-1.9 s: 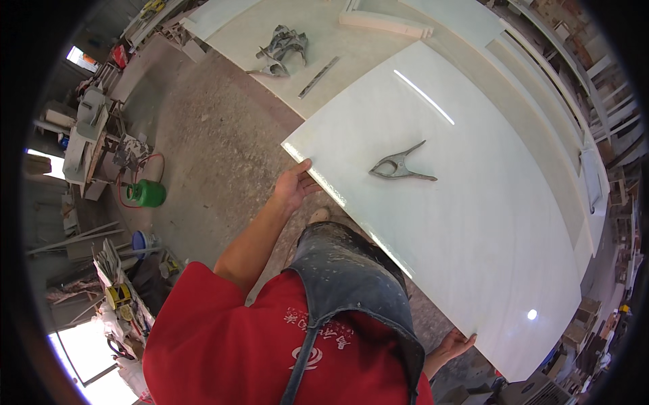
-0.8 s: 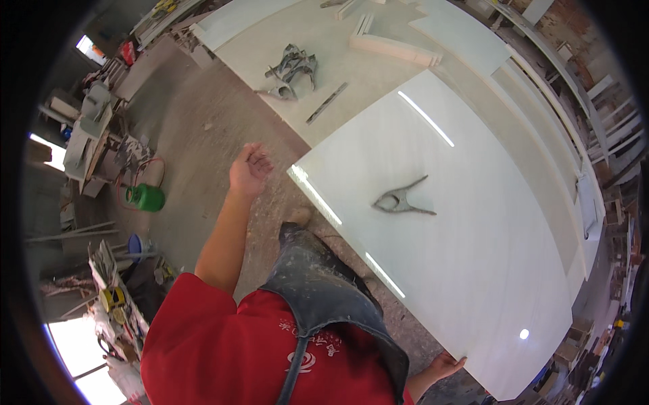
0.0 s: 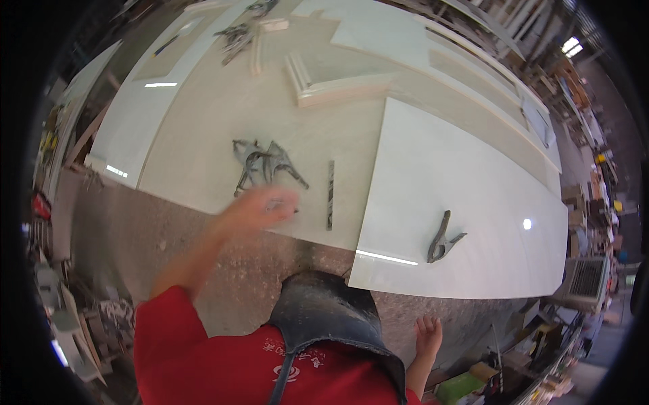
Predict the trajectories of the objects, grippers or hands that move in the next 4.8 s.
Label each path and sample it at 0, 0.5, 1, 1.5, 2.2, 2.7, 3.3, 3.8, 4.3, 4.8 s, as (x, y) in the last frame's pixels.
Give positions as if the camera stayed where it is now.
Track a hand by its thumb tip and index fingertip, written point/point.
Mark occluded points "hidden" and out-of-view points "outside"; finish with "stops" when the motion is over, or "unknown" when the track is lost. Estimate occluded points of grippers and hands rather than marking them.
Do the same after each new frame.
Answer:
L-shaped cream stone strip: (345, 94) (345, 94) (346, 90) (329, 92) (387, 276) (382, 255) (380, 242) (380, 241) (362, 240) (369, 246)
left hand: (289, 213)/(294, 201) (306, 119)/(307, 94) (305, 110)/(308, 98) (303, 102)/(298, 92) (332, 316)/(330, 290) (372, 311)/(365, 296) (358, 297)/(358, 272) (355, 292)/(356, 277) (348, 291)/(338, 267) (342, 286)/(335, 270)
right hand: (440, 320)/(432, 315) (397, 374)/(393, 369) (384, 379)/(382, 375) (391, 373)/(388, 370) (412, 302)/(417, 276) (370, 271)/(399, 239) (367, 247)/(397, 220) (364, 247)/(396, 221) (409, 293)/(395, 292) (393, 281)/(389, 270)

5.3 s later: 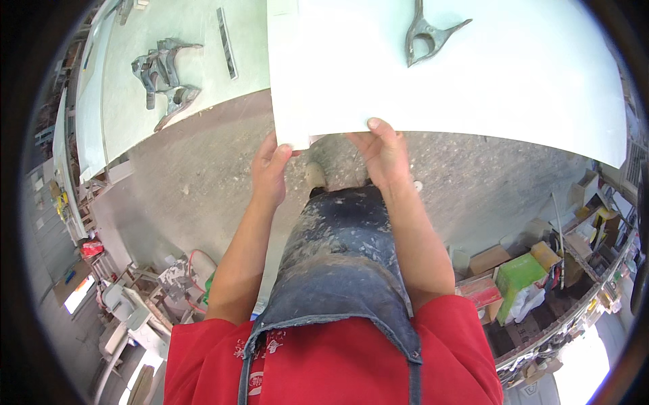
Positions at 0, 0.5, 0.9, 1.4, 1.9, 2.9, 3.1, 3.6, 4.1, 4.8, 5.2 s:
L-shaped cream stone strip: (289, 69) (295, 65) (298, 69) (301, 21) (331, 85) (290, 80) (299, 86) (307, 92) (301, 89) (292, 85) (290, 78)
metal spring clamp: (154, 67) (154, 67) (154, 67) (154, 67) (181, 14) (354, 155) (347, 142) (326, 143) stops
left hand: (286, 145)/(291, 128) (303, 146)/(299, 130) (312, 142)/(309, 123) (334, 139)/(329, 117) (337, 142)/(330, 118) (278, 151)/(280, 132) (274, 150)/(282, 126) (277, 150)/(287, 128) (280, 154)/(276, 121) (277, 151)/(273, 123) (277, 151)/(279, 129)
right hand: (370, 119)/(367, 107) (481, 32)/outside (296, 29)/(278, 4) (157, 92)/(162, 54) (188, 25)/outside (370, 164)/(375, 137) (358, 141)/(361, 117) (346, 133)/(348, 121) (341, 137)/(344, 123) (337, 135)/(336, 120) (338, 142)/(341, 119)

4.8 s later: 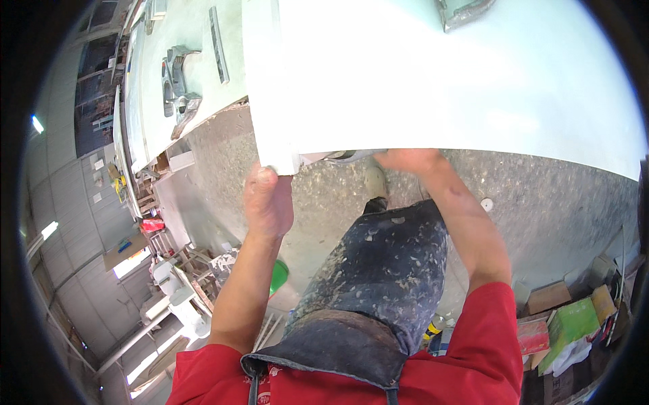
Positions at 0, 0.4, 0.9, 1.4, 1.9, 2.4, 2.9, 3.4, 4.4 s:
L-shaped cream stone strip: (267, 86) (262, 78) (248, 50) stops
metal spring clamp: (186, 109) (186, 109) (186, 109) (180, 121) (194, 178) (278, 154) (276, 158) (235, 161) (235, 161)
dark metal spring clamp: (463, 12) (463, 12) (463, 12) (463, 12) (463, 12) (463, 12) (463, 12) (463, 12) (135, 36)
red-tipped metal spring clamp: (168, 86) (168, 86) (168, 86) (168, 86) (168, 86) (168, 86) (168, 86) (170, 84) (143, 128)
metal spring clamp: (180, 61) (180, 61) (180, 61) (180, 61) (180, 61) (180, 61) (180, 61) (177, 59) (136, 114)
left hand: (265, 174)/(279, 132) (269, 172)/(287, 140) (252, 166)/(225, 136) (197, 140)/(190, 109) (186, 184)/(199, 143) (178, 95)/(173, 62) (189, 75)/(193, 58) (187, 78)/(190, 57) (153, 128)/(147, 116)
right hand: (376, 144)/(374, 123) (377, 153)/(382, 123) (381, 252)/(394, 212) (198, 204)/(217, 152) (226, 204)/(258, 177) (293, 171)/(303, 173) (315, 175)/(320, 173) (363, 127)/(388, 158) (137, 41)/(160, 21)

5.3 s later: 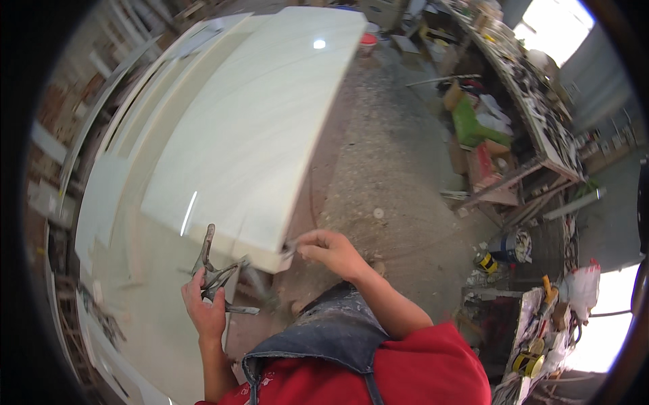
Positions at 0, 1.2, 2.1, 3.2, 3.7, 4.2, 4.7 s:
red-tipped metal spring clamp: (218, 287) (311, 49) (317, 30) stops
metal spring clamp: (206, 261) (298, 45) (304, 30) stops
L-shaped cream stone strip: hidden hidden (493, 18) (507, 16) outside outside (369, 10)
left hand: (219, 293)/(202, 270) (297, 55)/(288, 53) (339, 70)/(331, 75) (356, 55)/(346, 52) (454, 0)/outside (403, 4)/(395, 9) (397, 13)/(398, 21)
right hand: (303, 250)/(299, 241) (490, 88)/(488, 90) (493, 21)/(493, 26) (518, 9)/(520, 12) outside outside (309, 27)/(297, 22)

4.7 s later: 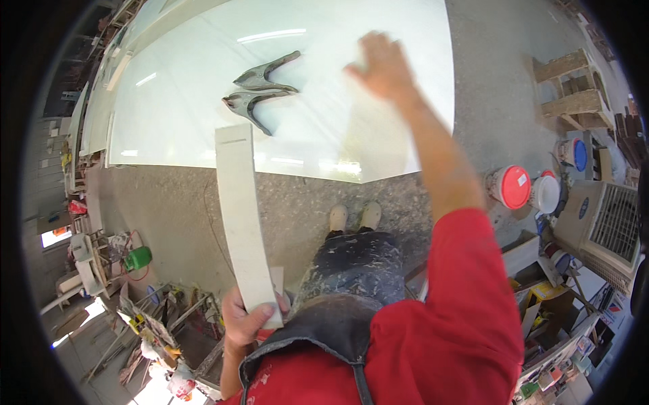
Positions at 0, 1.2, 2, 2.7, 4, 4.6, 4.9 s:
L-shaped cream stone strip: (241, 223) (335, 157) (348, 139) (347, 146) (351, 146) (348, 125) (348, 125)
left hand: (268, 306)/(274, 298) (334, 206)/(333, 198) (318, 192)/(323, 154) (324, 190)/(325, 154) (332, 187)/(334, 152) (294, 170)/(287, 133) (246, 127)/(243, 94)
right hand: (349, 69)/(366, 40) (324, 230)/(334, 208) (341, 187)/(351, 169) (354, 250)/(359, 227) (340, 190)/(346, 171) (349, 194)/(362, 175) (354, 225)/(368, 212)

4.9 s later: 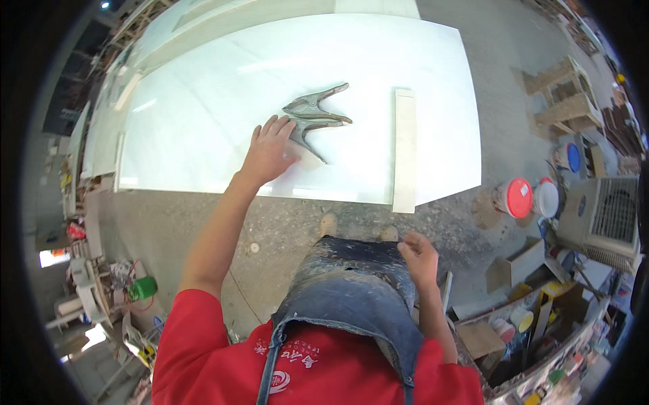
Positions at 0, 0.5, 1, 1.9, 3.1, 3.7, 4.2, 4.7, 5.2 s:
red-tipped metal spring clamp: (304, 132) (338, 219) (412, 273) (413, 215) (408, 213) stops
metal spring clamp: (311, 105) (311, 105) (311, 105) (311, 105) (311, 105) (391, 178) (422, 203) (440, 217) (445, 205)
L-shaped cream stone strip: (405, 150) (405, 150) (405, 150) (405, 168) (406, 154) stops
left hand: (295, 154)/(293, 121) (322, 232)/(336, 192) (406, 283)/(411, 247) (370, 199)/(368, 197) (352, 210)/(339, 193) (374, 198)/(388, 162) (410, 282)/(418, 260) (330, 253)/(324, 232) (326, 265)/(319, 249)
right hand: (399, 245)/(408, 233) (359, 259)/(383, 206) (398, 285)/(416, 248) (415, 227)/(424, 212) (414, 248)/(425, 227) (425, 253)/(450, 205) (413, 282)/(424, 251) (436, 240)/(443, 239) (445, 228)/(447, 227)

